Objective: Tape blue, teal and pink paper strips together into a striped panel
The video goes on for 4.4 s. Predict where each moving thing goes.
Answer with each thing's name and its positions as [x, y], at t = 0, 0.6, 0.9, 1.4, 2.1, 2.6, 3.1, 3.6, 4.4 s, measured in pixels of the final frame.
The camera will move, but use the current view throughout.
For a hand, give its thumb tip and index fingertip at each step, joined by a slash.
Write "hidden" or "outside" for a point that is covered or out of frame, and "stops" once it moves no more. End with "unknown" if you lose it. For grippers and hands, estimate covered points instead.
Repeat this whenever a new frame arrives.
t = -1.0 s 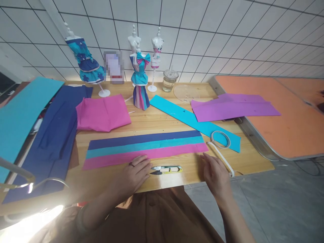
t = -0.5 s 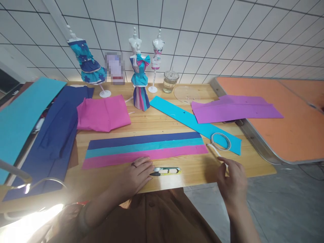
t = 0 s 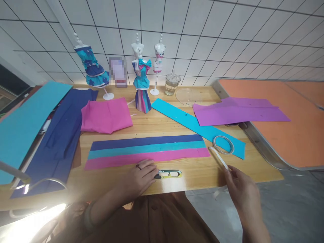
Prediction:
roll of white double-sided tape: [223, 144] [223, 144] [223, 144] [223, 144] [223, 144] [224, 143] [225, 142] [228, 142] [231, 143]
white strip of tape backing paper: [221, 160] [218, 159] [219, 159] [218, 160] [215, 154] stops
left hand: [156, 180]/[160, 172] [155, 180]/[159, 173] [155, 180]/[159, 173] [157, 179]/[162, 172] [187, 170]/[192, 161] [186, 165]/[190, 162] [184, 165]/[187, 164] stops
right hand: [226, 171]/[226, 169] [221, 169]/[222, 168] [220, 168]/[224, 166] [222, 170]/[225, 166] [214, 170]/[212, 166] [217, 144]/[217, 147] [216, 144]/[216, 148] [218, 145]/[218, 146] [220, 145]/[222, 146]

